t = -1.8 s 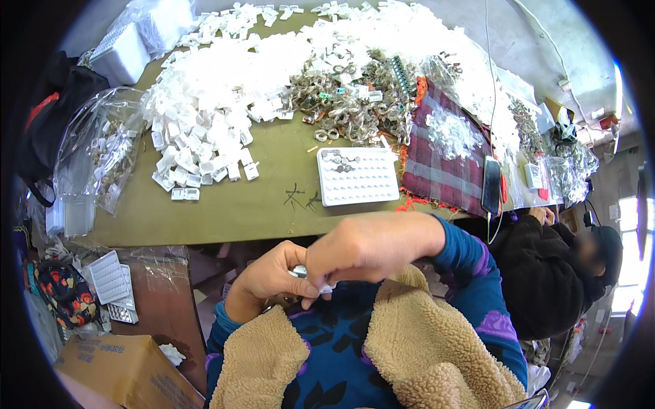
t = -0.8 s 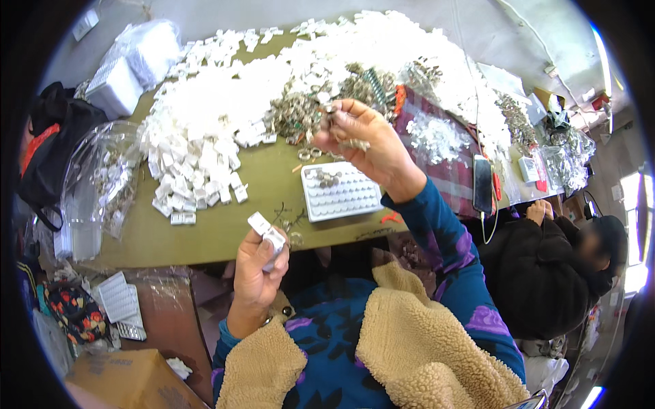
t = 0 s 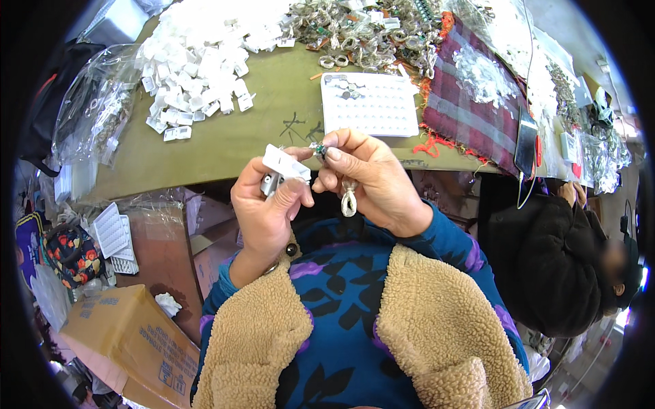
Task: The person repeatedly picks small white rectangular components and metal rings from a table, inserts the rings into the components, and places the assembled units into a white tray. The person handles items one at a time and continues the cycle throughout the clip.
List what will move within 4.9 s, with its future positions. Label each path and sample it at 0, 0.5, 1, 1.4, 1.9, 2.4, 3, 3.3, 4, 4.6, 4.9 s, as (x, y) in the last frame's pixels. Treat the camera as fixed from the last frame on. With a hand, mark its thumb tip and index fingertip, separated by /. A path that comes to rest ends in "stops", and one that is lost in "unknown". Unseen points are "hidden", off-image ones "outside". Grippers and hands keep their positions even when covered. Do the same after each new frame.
white hinged plastic battery case: (287, 165) (288, 152) (306, 143) (314, 157) (298, 159) (297, 169) (297, 177) (294, 166) (313, 162) (320, 156) (313, 149)
white battery case with wire: (270, 184) (275, 172) (291, 172) (304, 172) (292, 177) (280, 183) (281, 180) (282, 179) (308, 205) (297, 178) (295, 186)
coiled wire with circuit board: (347, 194) (329, 178) (352, 173) (371, 170) (353, 174) (333, 178) (331, 180) (328, 179) (357, 175) (332, 176) (337, 168)
left hand: (298, 177)/(291, 166) (299, 161)/(291, 144) (311, 150)/(309, 132) (320, 168)/(322, 157) (292, 169)/(299, 163) (312, 176)/(301, 163) (319, 183)/(298, 172) (304, 168)/(297, 166) (297, 160)/(317, 153) (320, 170)/(321, 161) (303, 157)/(311, 152)
right hand: (331, 149)/(323, 145) (319, 151)/(318, 149) (369, 152)/(365, 149) (339, 169)/(339, 166) (320, 198)/(310, 176) (334, 185)/(335, 172) (337, 183)/(339, 178) (335, 183)/(335, 176) (337, 179)/(341, 176) (333, 173)/(335, 163) (372, 124)/(370, 116)

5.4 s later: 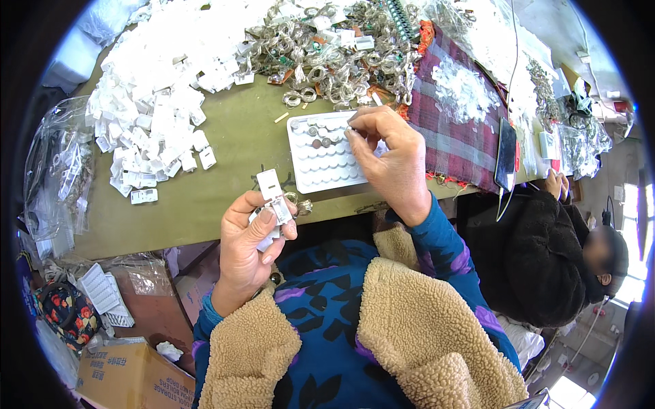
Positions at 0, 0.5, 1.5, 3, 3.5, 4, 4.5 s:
white hinged plastic battery case: (273, 196) (274, 195) (320, 223) (278, 200) (293, 210) (286, 214) (281, 205)
white battery case with wire: (265, 237) (267, 239) (309, 267) (273, 246) (283, 255) (280, 254) (272, 250)
coiled wire with circuit board: (301, 206) (302, 206) (342, 248) (298, 223) (305, 232) (315, 226) (311, 217)
silver button cell battery: (349, 131) (337, 140) (335, 222) (283, 206) hidden hidden hidden
left hand: (264, 209)/(273, 199) (264, 207)/(273, 198) (302, 234)/(318, 222) (274, 213)/(284, 200) (281, 220)/(296, 208) (285, 227)/(291, 211) (272, 216)/(288, 201)
right hand: (352, 135)/(354, 128) (346, 143)/(339, 133) (349, 235)/(342, 223) (302, 214)/(288, 201) (310, 224)/(303, 218) (354, 155)/(348, 141) (332, 145)/(324, 138)

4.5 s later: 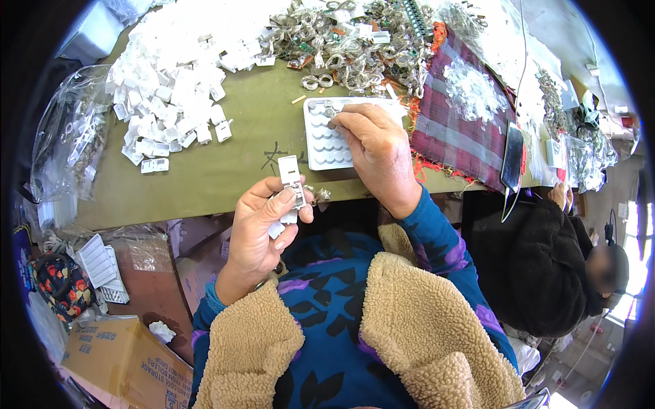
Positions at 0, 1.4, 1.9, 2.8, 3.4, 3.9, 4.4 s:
white hinged plastic battery case: (292, 181) (298, 203) (314, 210) (343, 221) (362, 212) (364, 210) (340, 217)
white battery case with wire: (279, 226) (287, 246) (296, 244) (325, 237) (345, 232) (343, 233) (319, 246)
coiled wire with circuit board: (320, 195) (326, 213) (338, 222) (365, 219) (380, 217) (380, 216) (351, 231)
silver button cell battery: (332, 125) (302, 219) hidden hidden hidden hidden hidden
clear plastic tab: hidden hidden hidden hidden (445, 103) (443, 106) (351, 209)
left hand: (282, 191)/(299, 178) (299, 217)/(306, 202) (314, 219)/(319, 208) (334, 210)/(342, 211) (356, 208)/(357, 200) (353, 201)/(365, 193) (327, 211)/(339, 200)
right hand: (345, 128)/(338, 121) (329, 195)/(325, 176) (309, 198)/(311, 193) (354, 237)/(363, 229) (450, 105)/(450, 101) (443, 106)/(445, 106) (355, 214)/(359, 207)

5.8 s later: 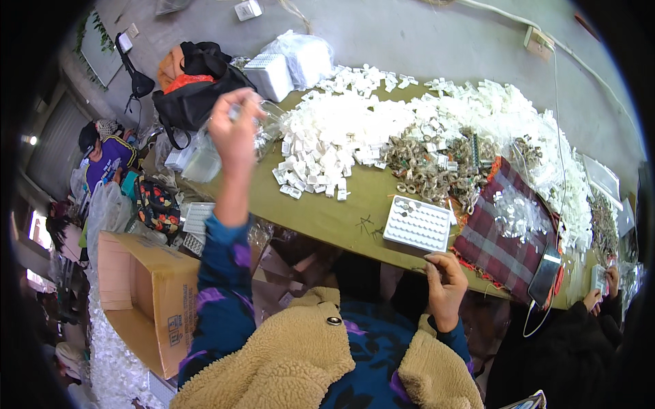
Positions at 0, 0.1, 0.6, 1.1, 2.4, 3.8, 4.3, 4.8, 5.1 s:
left hand: (251, 99)/(251, 95) (244, 103)/(244, 102) (334, 171)/(331, 169) (319, 161)/(319, 156) (372, 228)/(369, 218) (370, 234)/(371, 226) (370, 237)/(369, 229) (369, 231)/(369, 226) (359, 220)/(361, 215)
right hand: (428, 265)/(431, 259) (423, 269)/(424, 263) (418, 272)/(419, 267) (422, 265)/(420, 262) (456, 206)/(459, 209) (422, 213)/(417, 205) (444, 201)/(440, 199) (447, 166)/(447, 163) (459, 137)/(461, 141)

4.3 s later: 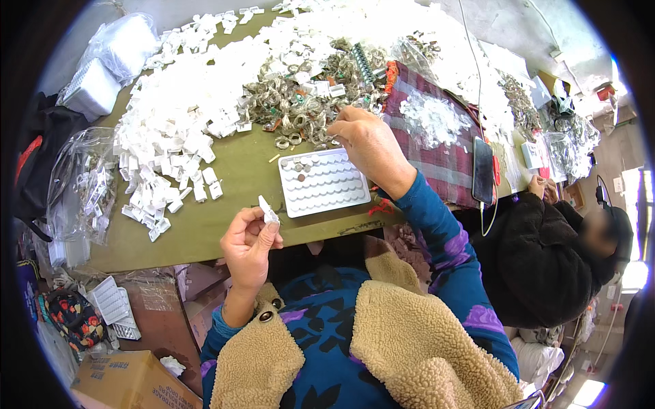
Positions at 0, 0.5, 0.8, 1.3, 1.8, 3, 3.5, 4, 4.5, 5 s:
white hinged plastic battery case: (268, 213) (266, 208) (248, 202) (270, 185) (262, 239) (294, 254) (278, 240) (280, 237) (276, 238) (305, 279)
coiled wire with circuit board: hidden hidden (338, 61) (325, 87) (310, 247) (321, 247) (304, 250) (296, 250) (294, 248) (316, 278)
left hand: (273, 223)/(268, 213) (269, 217)/(266, 209) (251, 212)/(250, 202) (264, 191)/(278, 185) (258, 248)/(278, 229) (301, 269)/(295, 250) (281, 252)/(284, 232) (276, 245)/(284, 233) (284, 247)/(284, 235) (313, 287)/(309, 276)
right hand: (342, 136)/(336, 136) (332, 95)/(330, 89) (339, 54)/(342, 57) (327, 70)/(328, 72) (316, 235)/(317, 238) (325, 224)/(320, 218) (309, 251)/(307, 246) (300, 258)/(299, 245) (301, 258)/(294, 241) (329, 280)/(320, 274)

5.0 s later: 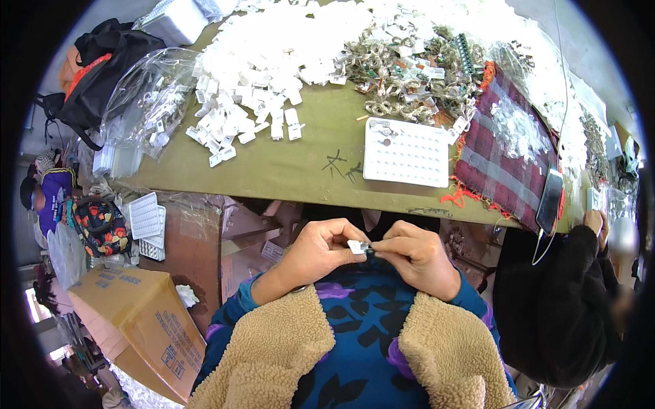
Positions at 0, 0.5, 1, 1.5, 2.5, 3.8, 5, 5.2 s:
coiled wire with circuit board: (370, 248) (392, 241) (400, 216) (394, 216) (394, 213) (372, 209) (378, 226) (379, 228)
white hinged plastic battery case: (293, 124) (293, 115) (391, 190) (364, 190) (362, 194) (356, 202) (358, 218) (361, 218)
left hand: (363, 257)/(364, 245) (301, 116)/(288, 113) (369, 201)/(374, 191) (371, 221)/(380, 210) (362, 202)/(371, 189) (366, 213)/(364, 195) (371, 228)/(361, 211) (373, 229)/(364, 214)
right hand: (382, 255)/(376, 245) (399, 243)/(399, 240) (410, 199)/(407, 196) (395, 199)/(392, 194) (396, 213)/(400, 206) (374, 222)/(383, 208) (376, 231)/(385, 224) (381, 230)/(391, 226)

